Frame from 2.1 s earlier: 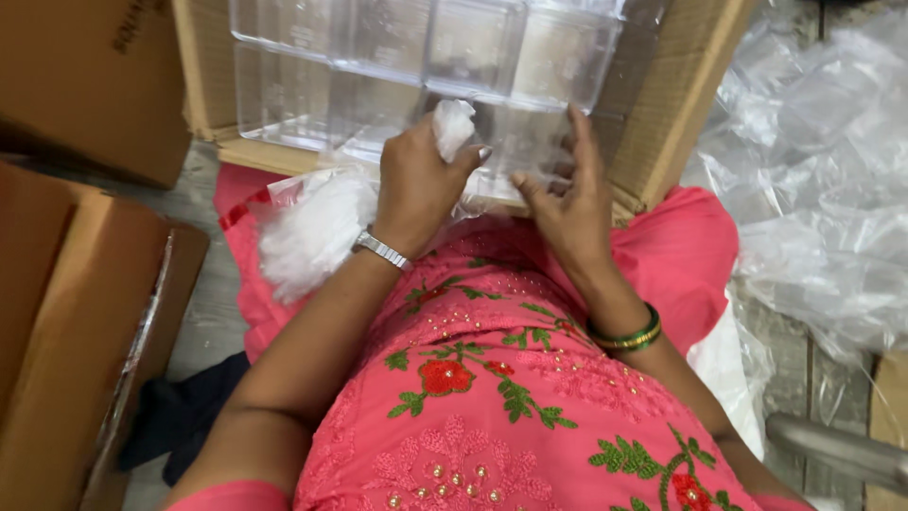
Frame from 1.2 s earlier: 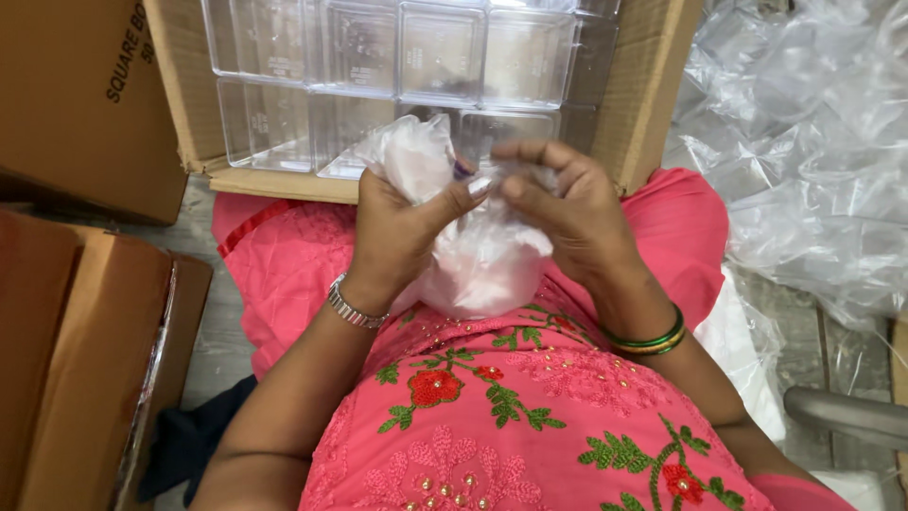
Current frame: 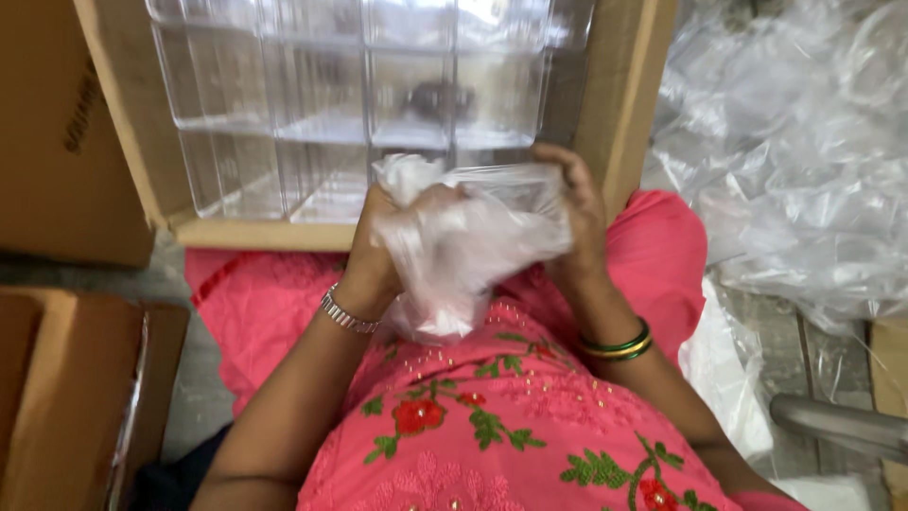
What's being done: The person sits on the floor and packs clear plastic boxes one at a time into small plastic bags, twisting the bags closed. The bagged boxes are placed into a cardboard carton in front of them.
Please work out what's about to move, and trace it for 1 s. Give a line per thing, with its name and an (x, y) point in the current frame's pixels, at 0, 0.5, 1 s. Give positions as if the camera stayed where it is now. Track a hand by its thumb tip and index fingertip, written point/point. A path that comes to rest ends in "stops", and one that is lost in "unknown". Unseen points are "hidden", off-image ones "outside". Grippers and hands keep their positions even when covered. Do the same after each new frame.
bunch of plastic bags: (426, 248) (372, 293) (402, 257)
small clear plastic bag: (490, 227) (503, 312) (806, 164)
clear square plastic box: (499, 199) (505, 333) (810, 164)
left hand: (448, 192)/(455, 203) (490, 268)/(489, 271) (464, 217)/(446, 213)
right hand: (533, 180)/(525, 158) (525, 279)/(515, 247) (811, 207)/(843, 210)

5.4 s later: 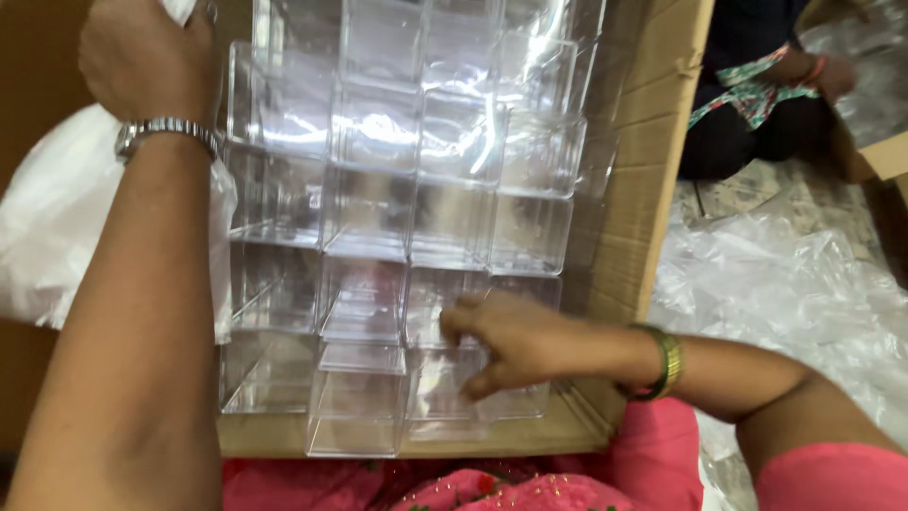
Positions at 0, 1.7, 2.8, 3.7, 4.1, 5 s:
bunch of plastic bags: (85, 199) hidden (446, 485) (460, 496) (466, 485) (418, 402)
small clear plastic bag: hidden hidden hidden (506, 501) (522, 510) (474, 412)
clear square plastic box: hidden (555, 427) (549, 434) (549, 434) (549, 434) (501, 389)
right hand: (475, 388)/(463, 336) (501, 434)/(541, 352) (508, 439)/(502, 422) (522, 461)/(528, 451) (561, 458)/(552, 461) (526, 358)/(522, 341)

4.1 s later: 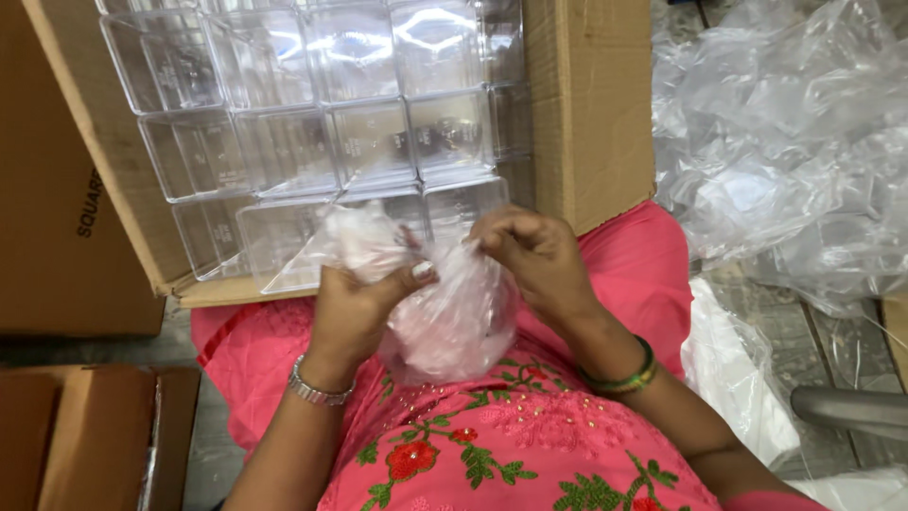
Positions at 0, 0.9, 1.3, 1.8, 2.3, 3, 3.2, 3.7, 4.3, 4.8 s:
bunch of plastic bags: (404, 284) (383, 251) (364, 233) (339, 213) (397, 205) (418, 245) (389, 267) (337, 295) (309, 310) (358, 281)
small clear plastic bag: (461, 298) (439, 252) (447, 242) (439, 244) (502, 249) hidden hidden hidden hidden hidden
small clear plastic bag: hidden hidden hidden hidden hidden hidden hidden (412, 289) (408, 304) (417, 247)
clear square plastic box: (465, 213) (458, 222) (472, 227) (487, 241) (511, 254) hidden hidden hidden hidden hidden
left hand: (420, 270)/(414, 253) (402, 213)/(387, 216) (394, 208)/(392, 201) (375, 201)/(370, 187) (441, 172)/(423, 162) (425, 189)/(415, 183) (391, 207)/(387, 200) (362, 269)/(345, 254) (330, 288)/(325, 263) (360, 214)/(359, 223)
right hand: (490, 241)/(486, 251) (481, 189)/(476, 176) (503, 201)/(498, 176) (515, 185)/(498, 183) (571, 227)/(557, 209) (620, 178)/(602, 152) (436, 256)/(437, 232) (447, 257)/(441, 248) (480, 214)/(481, 208) (460, 217)/(442, 191)

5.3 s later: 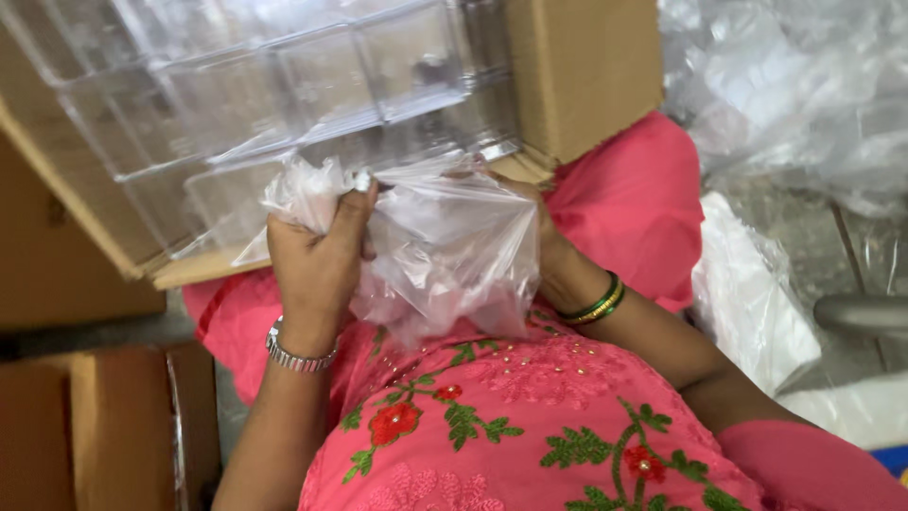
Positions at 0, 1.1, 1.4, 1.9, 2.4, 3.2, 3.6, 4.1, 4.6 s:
bunch of plastic bags: (340, 234) (408, 219) (407, 225) (299, 275) (305, 301) (268, 267) (333, 236) (263, 224) (97, 154)
small clear plastic bag: (454, 248) (812, 60) hidden hidden hidden hidden hidden hidden hidden
small clear plastic bag: hidden hidden hidden (379, 260) (371, 258) (353, 236) (473, 287) (784, 53) hidden
clear square plastic box: (461, 241) (812, 60) hidden hidden hidden hidden hidden hidden hidden
clear square plastic box: hidden (433, 151) (433, 151) (433, 151) (433, 151) (377, 191) (479, 285) (784, 55) hidden
left hand: (369, 194)/(373, 203) (422, 183)/(429, 169) (420, 196)/(409, 178) (326, 254)/(311, 233) (309, 276)/(316, 253) (280, 215)/(282, 213) (397, 176)/(402, 188) (234, 140)/(239, 140) outside
right hand: (453, 214)/(425, 199) (753, 77)/(773, 60) (441, 222)/(444, 194) (388, 214)/(387, 205) (401, 163)/(393, 178) (361, 156)/(345, 139) (456, 268)/(434, 259) (774, 94)/(797, 79) outside

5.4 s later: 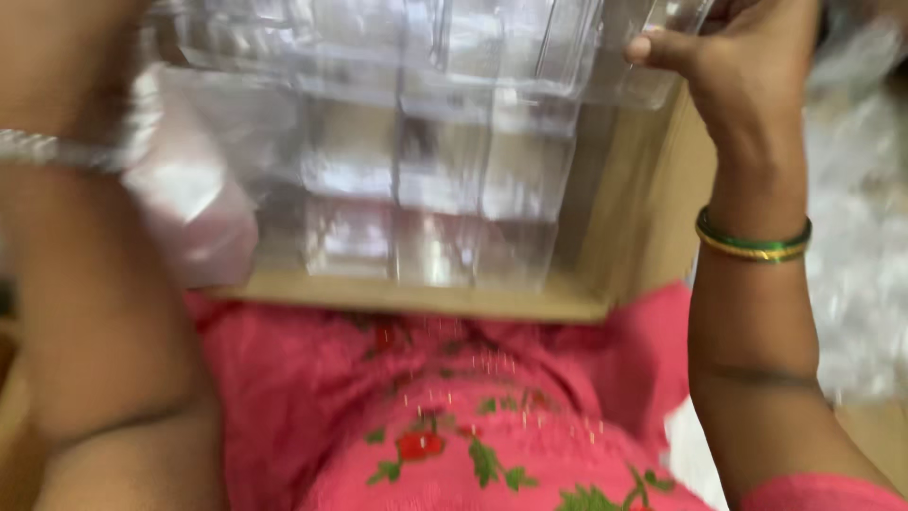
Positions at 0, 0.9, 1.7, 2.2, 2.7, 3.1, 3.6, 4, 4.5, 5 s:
bunch of plastic bags: (191, 185) (409, 344) (458, 328) (460, 329) (502, 337) (460, 293) (491, 296) (506, 320) (491, 312) (506, 305)
small clear plastic bag: hidden hidden hidden (514, 346) (554, 352) (523, 305) (552, 324) (595, 376) (695, 350) (778, 288)
clear square plastic box: hidden (558, 261) (558, 261) (558, 261) (558, 261) (558, 261) (573, 309) (609, 387) (704, 364) (781, 290)
left hand: (222, 42)/(164, 51) (415, 291)/(443, 273) (488, 317)/(482, 256) (498, 318)/(486, 303) (535, 304)/(528, 301) (495, 242)/(478, 250) (524, 241)/(514, 257) (564, 293)/(549, 313) (555, 283)/(535, 282) (524, 258)/(535, 254)
right hand: (634, 53)/(679, 31) (455, 395)/(458, 347) (523, 310)/(519, 276) (566, 294)/(554, 294) (647, 299)/(623, 323) (603, 242)/(625, 214) (628, 286)/(631, 251) (608, 339)/(585, 305) (727, 335)/(732, 302) (763, 286)/(775, 305)

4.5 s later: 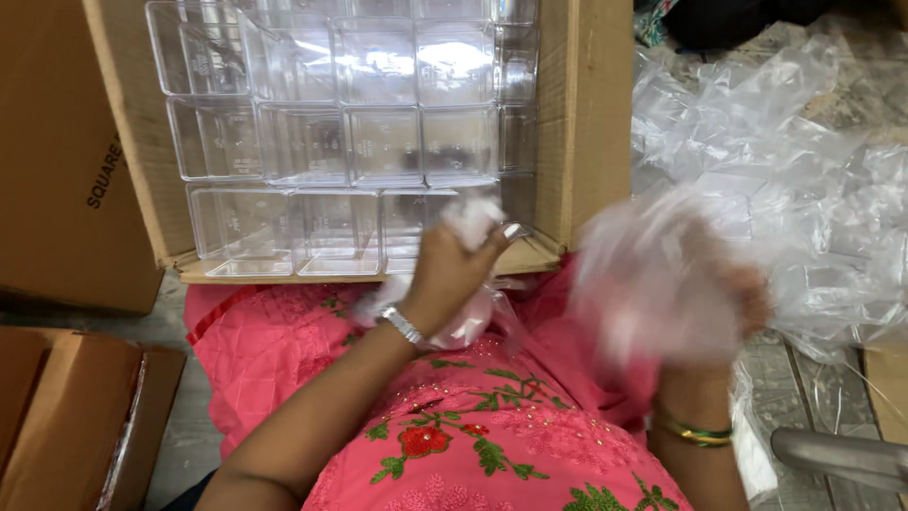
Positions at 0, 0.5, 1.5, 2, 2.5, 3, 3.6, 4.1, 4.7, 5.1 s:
bunch of plastic bags: (454, 277) (458, 261) (365, 277) (385, 289) (358, 289) (346, 310) (378, 286) (363, 284) (421, 279) (439, 261)
small clear plastic bag: (655, 284) (770, 237) hidden hidden hidden hidden hidden hidden hidden hidden
small clear plastic bag: hidden hidden (421, 286) (427, 300) (397, 290) (422, 269) (448, 252) (512, 348) (788, 253) hidden
clear square plastic box: (660, 291) (770, 237) hidden hidden hidden hidden hidden hidden hidden hidden
clear square plastic box: (418, 227) (418, 227) (418, 227) (418, 227) (418, 227) (418, 227) (450, 242) (515, 346) (792, 252) hidden
left hand: (507, 240)/(492, 244) (466, 213)/(480, 212) (401, 265)/(384, 253) (392, 265)/(394, 257) (358, 241)/(365, 247) (355, 258)/(352, 240) (397, 224)/(404, 225) (434, 259)/(421, 267) (433, 270)/(428, 245) (445, 224)/(460, 229)
right hand: (678, 260)/(684, 232) (753, 237)/(772, 256) (452, 252)/(455, 239) (452, 244)/(444, 253) (436, 264)/(432, 249) (510, 229)/(509, 226) (504, 223)/(496, 193) (482, 325)/(457, 299) (773, 244)/(784, 250) (719, 215)/(752, 210)

